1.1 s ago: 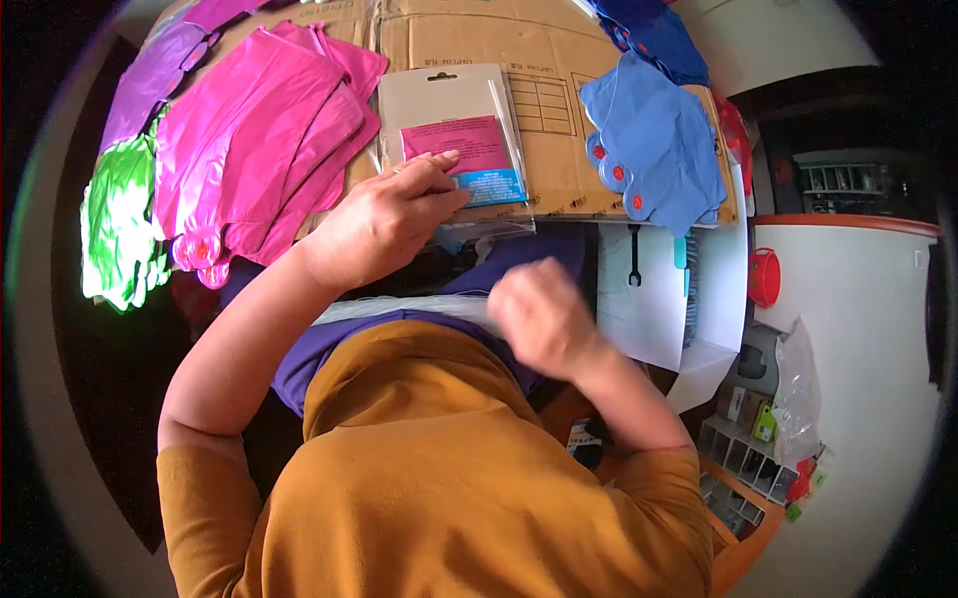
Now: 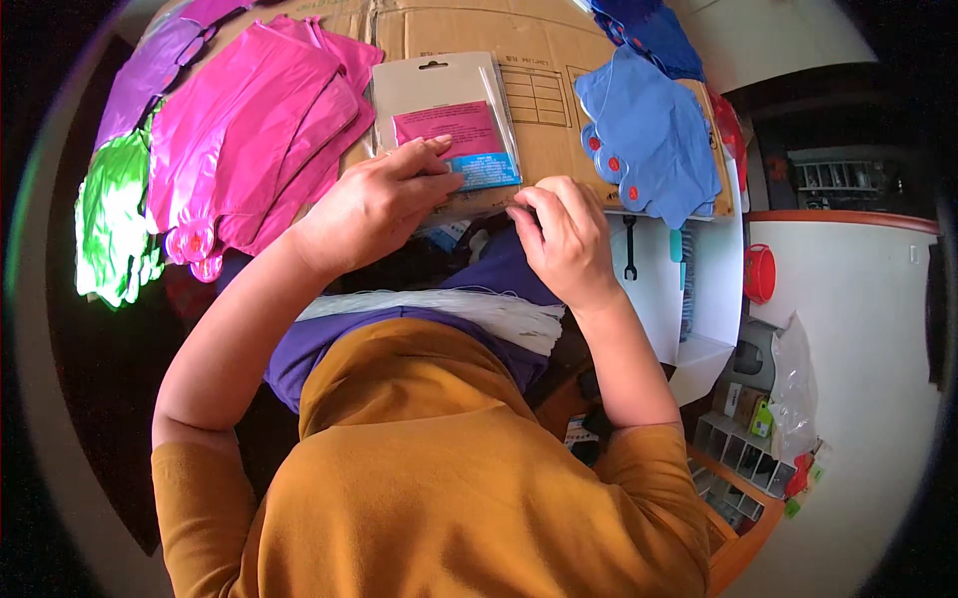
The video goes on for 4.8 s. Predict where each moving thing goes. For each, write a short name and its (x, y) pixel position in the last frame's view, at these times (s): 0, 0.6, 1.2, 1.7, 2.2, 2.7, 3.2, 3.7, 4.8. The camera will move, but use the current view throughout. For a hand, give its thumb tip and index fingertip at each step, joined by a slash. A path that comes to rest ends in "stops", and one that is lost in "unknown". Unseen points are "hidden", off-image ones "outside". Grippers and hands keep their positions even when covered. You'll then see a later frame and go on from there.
clear retail packet with card and pink foil balloon: (445, 127) (449, 129) (438, 133) (435, 133) (439, 149) (448, 151) (580, 226) (738, 257) hidden
left hand: (431, 195)/(457, 179) (431, 203)/(452, 175) (403, 224)/(415, 198) (389, 197)/(420, 152) (379, 229)/(419, 205) (427, 222)/(382, 173) (507, 237)/(510, 261) (492, 280)/(492, 285) (426, 284)/(432, 279)
right hand: (516, 211)/(526, 200) (545, 287)/(545, 289) (505, 227)/(501, 191) (499, 179)/(529, 194) (503, 216)/(529, 246) (473, 231)/(449, 240) (575, 291)/(562, 244) (732, 273)/(740, 263) (652, 193)/(691, 215)

